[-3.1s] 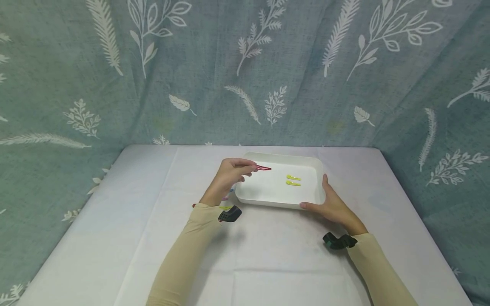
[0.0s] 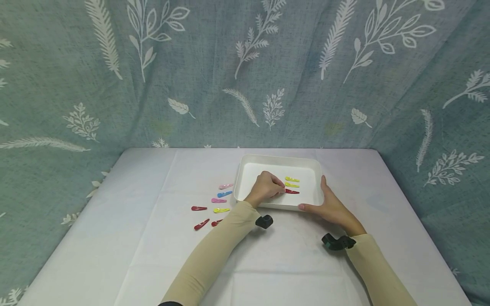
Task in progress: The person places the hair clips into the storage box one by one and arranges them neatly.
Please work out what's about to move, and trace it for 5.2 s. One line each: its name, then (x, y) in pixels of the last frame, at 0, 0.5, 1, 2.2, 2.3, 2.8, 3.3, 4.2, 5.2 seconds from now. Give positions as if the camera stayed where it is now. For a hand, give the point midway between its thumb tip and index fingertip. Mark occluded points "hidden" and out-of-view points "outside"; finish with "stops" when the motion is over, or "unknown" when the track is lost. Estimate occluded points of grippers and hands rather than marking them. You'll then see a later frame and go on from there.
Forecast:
light pink hair clip: (226, 186) (226, 186) (226, 186) (226, 186) (226, 186) (226, 186) (226, 186) (226, 185) (224, 175)
left hand: (274, 190) (271, 180) (249, 164) (207, 163) (207, 165) (208, 175) (208, 183) (211, 186) (211, 175)

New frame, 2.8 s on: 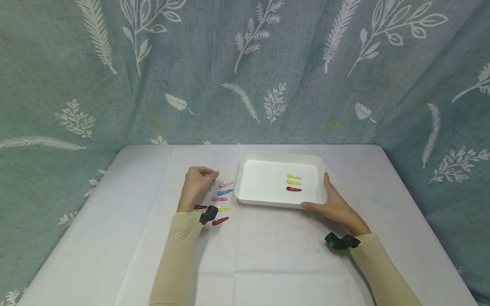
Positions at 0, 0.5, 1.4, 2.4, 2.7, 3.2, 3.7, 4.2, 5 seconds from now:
light pink hair clip: (227, 184) (227, 184) (226, 183) (224, 173) (229, 169) (246, 169) (262, 169) (275, 171) (285, 181)
left hand: (207, 173) (208, 181) (211, 184) (210, 173) (213, 172) (229, 171) (246, 171) (258, 173) (271, 182)

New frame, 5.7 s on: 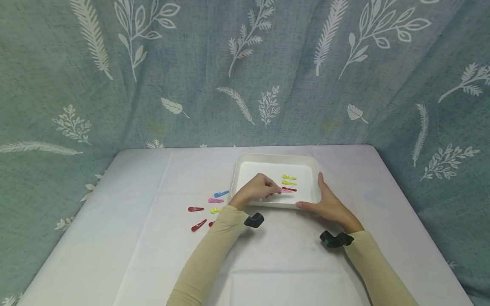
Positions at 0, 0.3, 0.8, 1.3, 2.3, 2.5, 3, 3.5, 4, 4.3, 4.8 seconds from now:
left hand: (271, 191) (271, 193) (271, 195) (271, 196) (272, 196) (272, 196) (267, 186) (250, 172) (218, 166) (207, 166) (199, 169)

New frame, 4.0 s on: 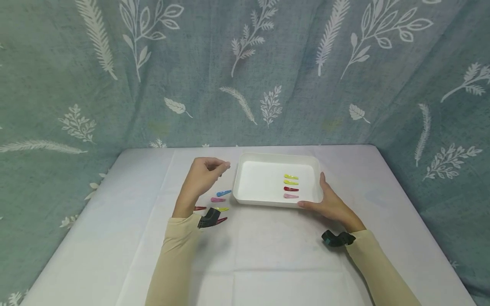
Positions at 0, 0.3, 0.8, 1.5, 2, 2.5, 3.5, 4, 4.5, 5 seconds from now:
blue hair clip: (224, 193) (224, 193) (224, 193) (224, 193) (224, 193) (224, 192) (223, 191) (223, 191) (222, 189) (223, 183)
left hand: (220, 165) (209, 166) (202, 168) (203, 181) (206, 187) (208, 191) (209, 194) (209, 190) (208, 187) (208, 181)

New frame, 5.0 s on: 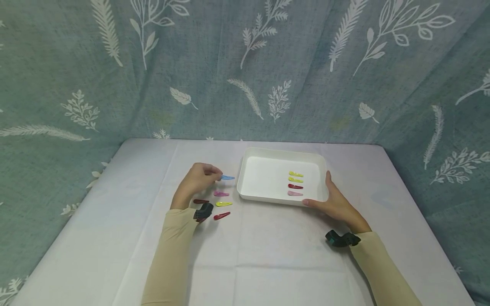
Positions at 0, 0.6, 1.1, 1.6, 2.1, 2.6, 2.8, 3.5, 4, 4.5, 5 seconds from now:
blue hair clip: (227, 178) (232, 170) (245, 157) (262, 148) (276, 145) (287, 150) (290, 154) (297, 162) (297, 167) stops
left hand: (212, 175) (217, 167) (228, 154) (245, 145) (261, 142) (272, 148) (274, 151) (282, 159) (281, 164) stops

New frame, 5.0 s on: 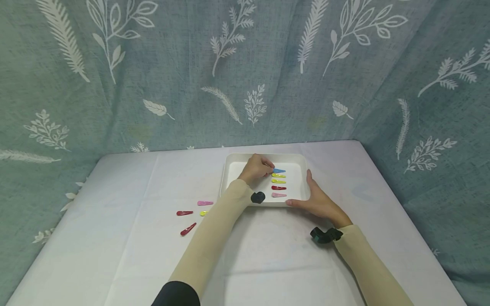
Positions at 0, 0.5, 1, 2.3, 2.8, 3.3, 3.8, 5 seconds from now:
left hand: (264, 169) (264, 169) (263, 167) (223, 151) (196, 163) (189, 174) (186, 184) (190, 202)

